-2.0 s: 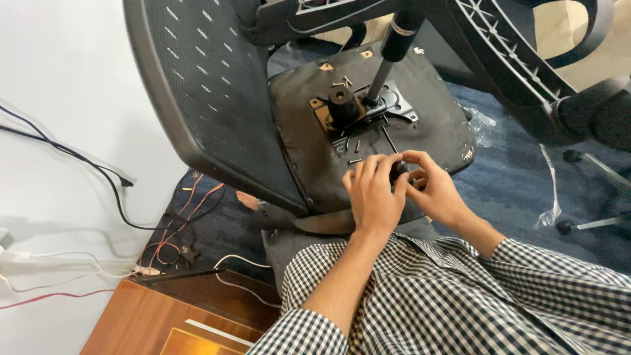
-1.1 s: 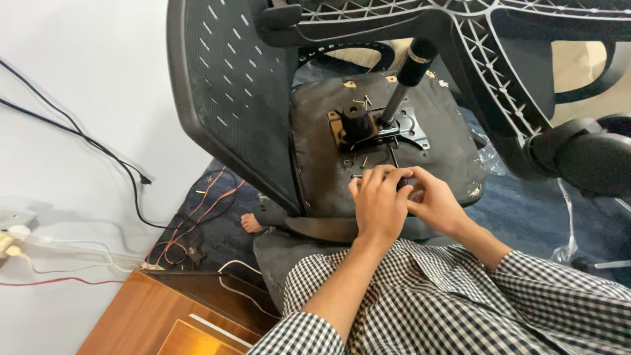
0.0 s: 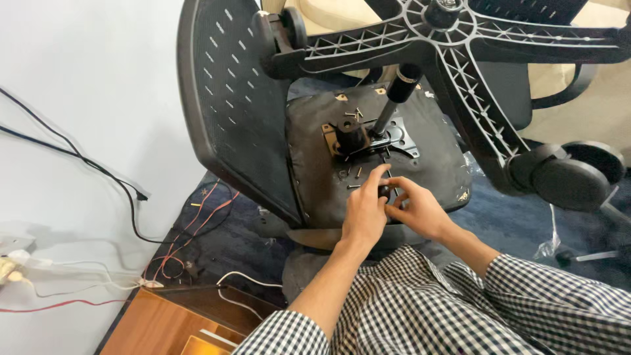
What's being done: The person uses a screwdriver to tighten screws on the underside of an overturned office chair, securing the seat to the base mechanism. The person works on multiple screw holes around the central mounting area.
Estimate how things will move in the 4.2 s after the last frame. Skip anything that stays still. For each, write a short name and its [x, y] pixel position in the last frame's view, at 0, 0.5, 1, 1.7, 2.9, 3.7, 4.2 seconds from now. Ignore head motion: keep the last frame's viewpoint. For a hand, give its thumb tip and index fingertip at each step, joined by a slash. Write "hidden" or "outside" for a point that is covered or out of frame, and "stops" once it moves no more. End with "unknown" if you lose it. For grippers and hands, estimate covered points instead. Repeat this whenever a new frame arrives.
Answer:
black-handled screwdriver: [385, 191] [392, 198] [395, 195] [398, 184] [400, 189] [392, 186] [389, 192]
left hand: [385, 200]/[386, 166] [395, 205]/[397, 181] [399, 201]/[393, 187] [399, 190]/[405, 168] [408, 196]/[406, 178] [396, 194]/[398, 173] [399, 197]/[392, 179]
right hand: [389, 210]/[388, 184] [394, 209]/[390, 189] [396, 207]/[391, 185] [395, 198]/[395, 176] [403, 202]/[400, 181] [392, 198]/[394, 180] [391, 208]/[386, 185]

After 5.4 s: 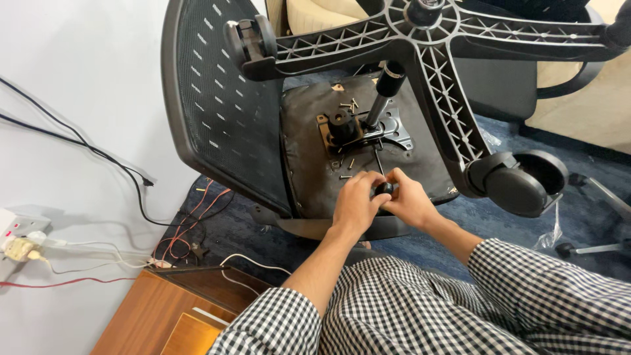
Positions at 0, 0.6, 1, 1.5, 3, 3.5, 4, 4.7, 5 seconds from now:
black mesh-back office chair: [370, 125] [371, 124] [367, 126] [355, 126] [365, 106] [380, 113] [390, 113] [406, 125] [404, 117]
black-handled screwdriver: [384, 189] [381, 189] [379, 184] [379, 176] [397, 156] [405, 166] [400, 159] [395, 168] [397, 162]
left hand: [386, 196]/[383, 179] [369, 235]/[364, 204] [358, 226]/[361, 212] [360, 227]/[369, 205] [364, 216]/[369, 188] [387, 227]/[391, 192] [377, 232]/[382, 198] [419, 163]/[400, 161] [408, 170]/[396, 161]
right hand: [383, 200]/[387, 182] [375, 202]/[379, 185] [373, 198]/[377, 183] [375, 189]/[376, 173] [394, 170]/[391, 155] [403, 180]/[403, 165] [397, 175]/[395, 161] [394, 185]/[386, 164] [396, 173]/[388, 149]

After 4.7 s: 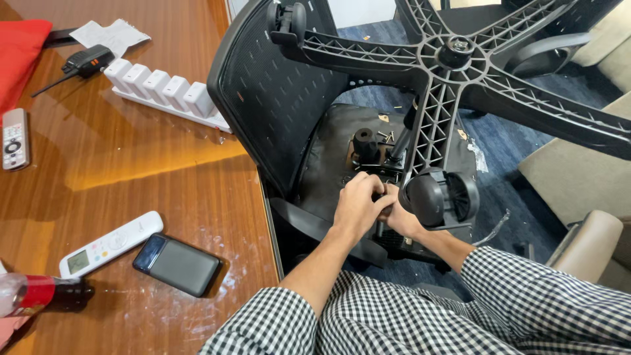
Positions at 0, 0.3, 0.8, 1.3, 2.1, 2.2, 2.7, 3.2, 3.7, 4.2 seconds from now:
black-handled screwdriver: [380, 198] [384, 195] [380, 188] [380, 189] [378, 190] [376, 189] [372, 188] [373, 192] [378, 197] [379, 195]
left hand: [394, 199]/[381, 190] [383, 201]/[378, 188] [374, 194]/[379, 177] [383, 197]/[382, 179] [380, 194]/[383, 178] [380, 192]/[375, 178] [375, 194]/[368, 182] [366, 196]/[379, 182] [345, 209]/[325, 221] [348, 226]/[344, 226]
right hand: [376, 216]/[379, 195] [383, 207]/[388, 184] [376, 200]/[378, 185] [375, 203]/[372, 182] [377, 203]/[376, 182] [373, 201]/[374, 184] [370, 201]/[371, 182] [375, 201]/[371, 184] [371, 210]/[370, 192] [372, 207]/[373, 192]

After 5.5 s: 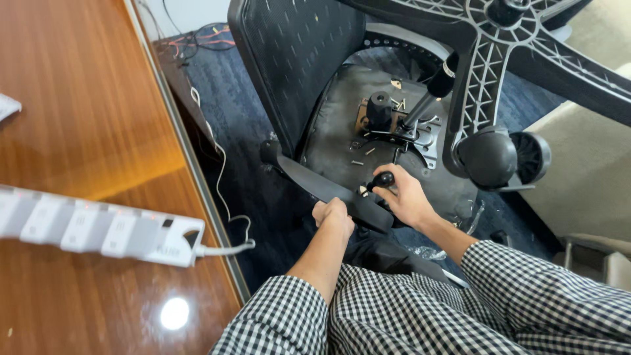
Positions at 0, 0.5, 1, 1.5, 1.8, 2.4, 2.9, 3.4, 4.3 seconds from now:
black mesh-back office chair: [405, 126] [415, 128] [431, 145] [441, 152] [447, 158] [438, 148] [442, 166] [446, 150] [440, 124]
black-handled screwdriver: [383, 180] [385, 182] [391, 178] [394, 186] [397, 187] [399, 179] [397, 194] [398, 195] [402, 197]
left hand: [336, 202]/[333, 197] [331, 198]/[332, 198] [342, 186]/[333, 198] [354, 189]/[345, 204] [358, 195]/[343, 211] [383, 198]/[395, 169] [385, 192]/[401, 186] [359, 108]/[370, 98] [355, 42]/[343, 48]
right hand: [374, 192]/[378, 174] [379, 192]/[382, 176] [379, 187]/[387, 174] [380, 192]/[391, 179] [384, 190]/[396, 181] [388, 184]/[401, 179] [386, 193]/[401, 187] [387, 194]/[400, 189] [390, 197]/[406, 193]

